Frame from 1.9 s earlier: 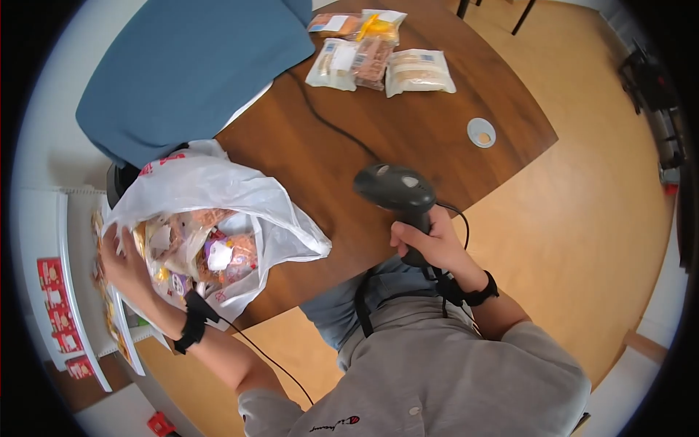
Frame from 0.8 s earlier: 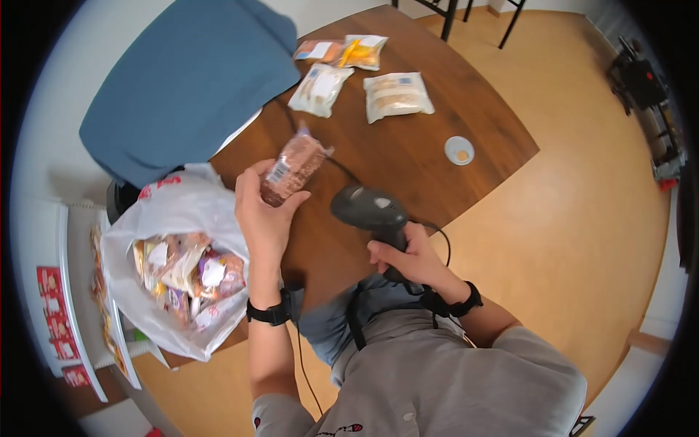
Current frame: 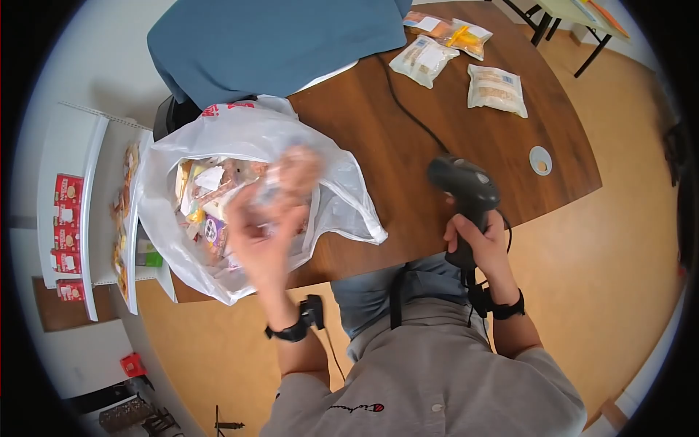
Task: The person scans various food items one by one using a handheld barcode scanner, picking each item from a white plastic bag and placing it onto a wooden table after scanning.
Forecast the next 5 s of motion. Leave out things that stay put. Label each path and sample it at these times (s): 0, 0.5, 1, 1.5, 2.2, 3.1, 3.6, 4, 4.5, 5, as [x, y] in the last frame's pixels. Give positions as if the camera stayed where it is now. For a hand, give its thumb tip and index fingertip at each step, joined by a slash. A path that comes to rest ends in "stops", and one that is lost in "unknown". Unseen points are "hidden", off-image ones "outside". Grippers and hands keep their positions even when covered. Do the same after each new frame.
brown snack in clear wrapper: [284, 186] [185, 171] [215, 155] stops
small white sandwich cake packet: [424, 60] [424, 60] [430, 59] [407, 63] [385, 156] hidden hidden hidden hidden hidden
left hand: [297, 209]/[260, 190] [179, 170]/[165, 171] [439, 60]/[418, 43] [423, 80]/[402, 56] [388, 184]/[379, 147] unknown
right hand: [456, 217]/[451, 204] [464, 216]/[456, 202] [466, 218]/[460, 204] [468, 216]/[460, 206] [446, 229]/[452, 209] unknown

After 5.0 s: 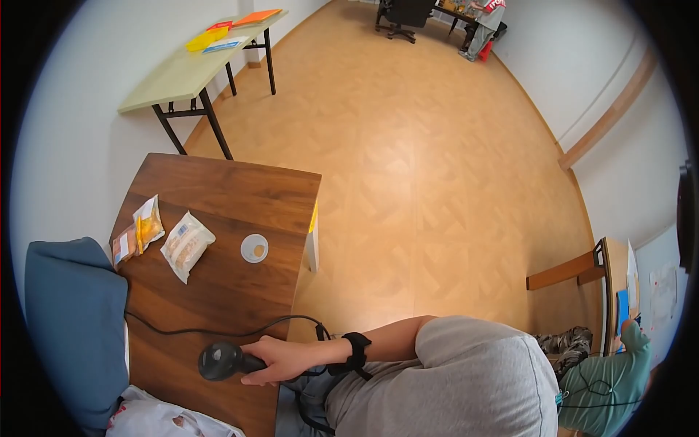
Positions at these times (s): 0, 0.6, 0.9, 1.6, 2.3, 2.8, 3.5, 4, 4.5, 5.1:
black handheld barcode scanner: [224, 362] [232, 358] [230, 357] [233, 361] [224, 371] [239, 349] [237, 342] [238, 339] [240, 333] [233, 351]
orange bread packet with white label: [124, 245] [124, 245] [132, 242] [143, 267] [197, 348] [201, 381] outside stops
large white sandwich cake packet: [187, 246] [187, 246] [187, 246] [187, 246] [187, 246] [187, 246] [187, 246] [188, 238] [175, 329] outside
left hand: [131, 413]/[120, 401] [104, 337]/[106, 325] [126, 256]/[127, 229] [148, 293]/[132, 276] [205, 378]/[175, 374] [211, 414]/[180, 408] unknown
right hand: [246, 381]/[236, 369] [246, 380]/[245, 371] [249, 378]/[253, 371] [253, 382]/[254, 374] [245, 391]/[233, 375] [258, 372]/[258, 360] [251, 363]/[249, 353] [253, 362]/[251, 353] [255, 356]/[252, 354] [252, 371]/[246, 366]

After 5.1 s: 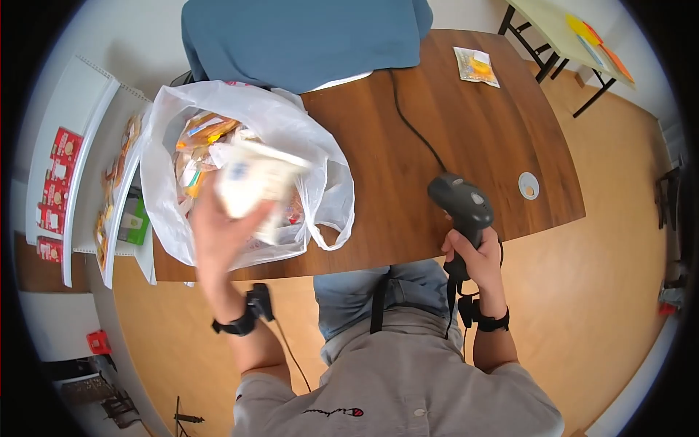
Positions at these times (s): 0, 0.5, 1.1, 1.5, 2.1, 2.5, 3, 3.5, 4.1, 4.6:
black handheld barcode scanner: [464, 208] [463, 205] [473, 208] [480, 207] [482, 203] [487, 202] [465, 205] stops
large white sandwich cake packet: [258, 184] [224, 141] [246, 237] stops
yellow cake packet: [476, 67] [476, 67] [480, 68] [462, 73] [444, 84] [447, 90] [399, 143] [207, 157] [216, 139] [206, 163]
left hand: [269, 200]/[241, 175] [228, 133]/[219, 121] [484, 74]/[480, 61] [481, 85]/[472, 75] [444, 101]/[430, 81] [453, 105]/[435, 74] [382, 173]/[387, 126] [225, 168]/[185, 156] [220, 125]/[207, 118] [251, 253]/[222, 227]
right hand: [451, 234]/[449, 225] [451, 228]/[450, 220] [464, 230]/[459, 216] [468, 227]/[464, 208] [474, 220]/[466, 207] [479, 219]/[471, 207] [450, 233]/[447, 227] [449, 228]/[446, 217] stops

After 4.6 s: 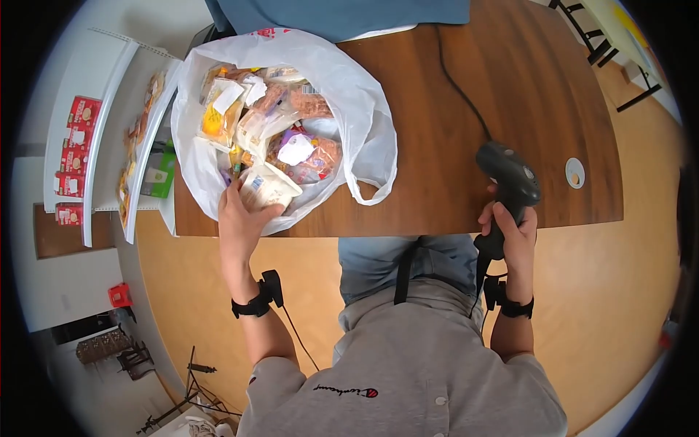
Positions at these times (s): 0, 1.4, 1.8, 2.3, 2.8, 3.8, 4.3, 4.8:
black handheld barcode scanner: [510, 181] [508, 180] [507, 177] [417, 188] [505, 178] [517, 191] [515, 188] [460, 202]
large white sandwich cake packet: [268, 189] [263, 182] [276, 143] [346, 135] [439, 71] [557, 94] stops
purple and clear bread packet: [305, 154] [305, 154] [305, 154] hidden hidden [327, 143] [342, 166] [314, 152]
left hand: [274, 209]/[243, 181] [252, 190]/[239, 170] [259, 167]/[231, 139] [336, 160]/[318, 130] [406, 88]/[390, 54] [311, 160]/[321, 119] [328, 189]/[324, 151] [330, 179]/[297, 144]
right hand: [494, 205]/[490, 188] [505, 202]/[495, 191] [499, 198]/[490, 189] [415, 222]/[423, 192] [493, 200]/[483, 191] [512, 207]/[499, 197] [511, 207]/[497, 197] [452, 243]/[452, 229]

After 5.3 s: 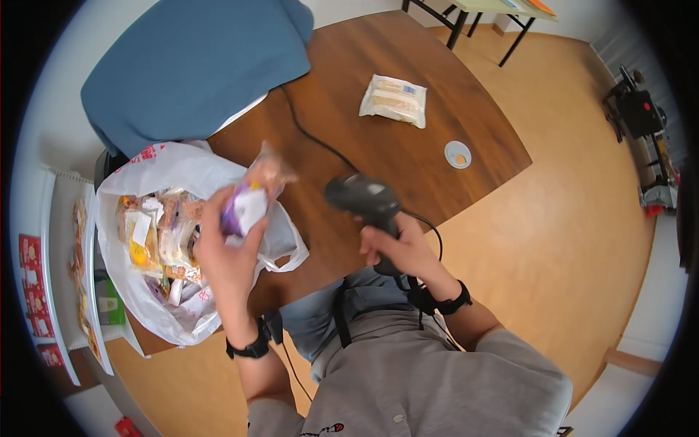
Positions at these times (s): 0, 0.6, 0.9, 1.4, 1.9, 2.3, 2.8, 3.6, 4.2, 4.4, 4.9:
black handheld barcode scanner: [367, 204] [388, 193] [388, 195] [387, 192] [376, 201] [354, 233] [420, 190] [397, 196] [395, 197] [373, 195] [374, 185]
yellow cake packet: [141, 240] [141, 240] [141, 240] [141, 240] [141, 240] [141, 240] [141, 240] [144, 241] [279, 154] [304, 159] [302, 146]
purple and clear bread packet: [255, 196] [367, 95] [342, 99] stops
brown snack in clear wrapper with barcode: [192, 211] [192, 211] [197, 209] [204, 206] [187, 221] [310, 181] [371, 119] [381, 111] stops
left hand: [261, 223]/[233, 190] [364, 115]/[347, 81] [235, 175]/[227, 159] [198, 219]/[194, 193] [197, 251]/[173, 227] [309, 206]/[290, 184] [373, 132]/[353, 118] [157, 257]/[127, 241] [279, 187]/[247, 150] [300, 183]/[281, 149] [304, 164]/[273, 134]
right hand: [364, 232]/[361, 222] [387, 212]/[374, 207] [388, 212]/[375, 207] [388, 213]/[374, 207] [372, 238]/[367, 223] [357, 273]/[355, 247] [410, 220]/[401, 203] [390, 219]/[381, 206] [382, 228]/[378, 219] [365, 231]/[369, 223] [367, 214]/[363, 204]

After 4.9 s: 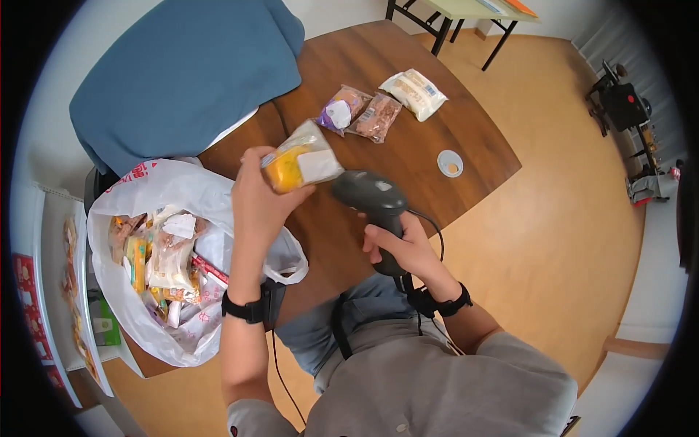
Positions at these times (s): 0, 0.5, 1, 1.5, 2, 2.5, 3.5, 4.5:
black handheld barcode scanner: [374, 200] [399, 196] [399, 196] [403, 195] [371, 200] [376, 191] [388, 189] [362, 203]
small white sandwich cake packet: [166, 215] [166, 215] [166, 215] [166, 215] [166, 215] [166, 215] [174, 207] [323, 162]
yellow cake packet: [299, 163] [375, 102] stops
brown snack packet with white label: [180, 226] [180, 226] [180, 226] [166, 239] [310, 164] [300, 99] [319, 75] [319, 75]
left hand: [302, 181]/[270, 151] [364, 104]/[324, 83] [153, 283]/[138, 279] [168, 253]/[149, 228] [303, 179]/[294, 152] [305, 109]/[277, 102] [176, 212]/[162, 194] [304, 185]/[296, 152]
right hand: [368, 229]/[362, 218] [396, 219]/[385, 210] [400, 214]/[386, 205] [401, 215]/[387, 207] [365, 234]/[364, 221] [372, 217]/[360, 209] [386, 209]/[374, 204] [360, 236]/[361, 224]

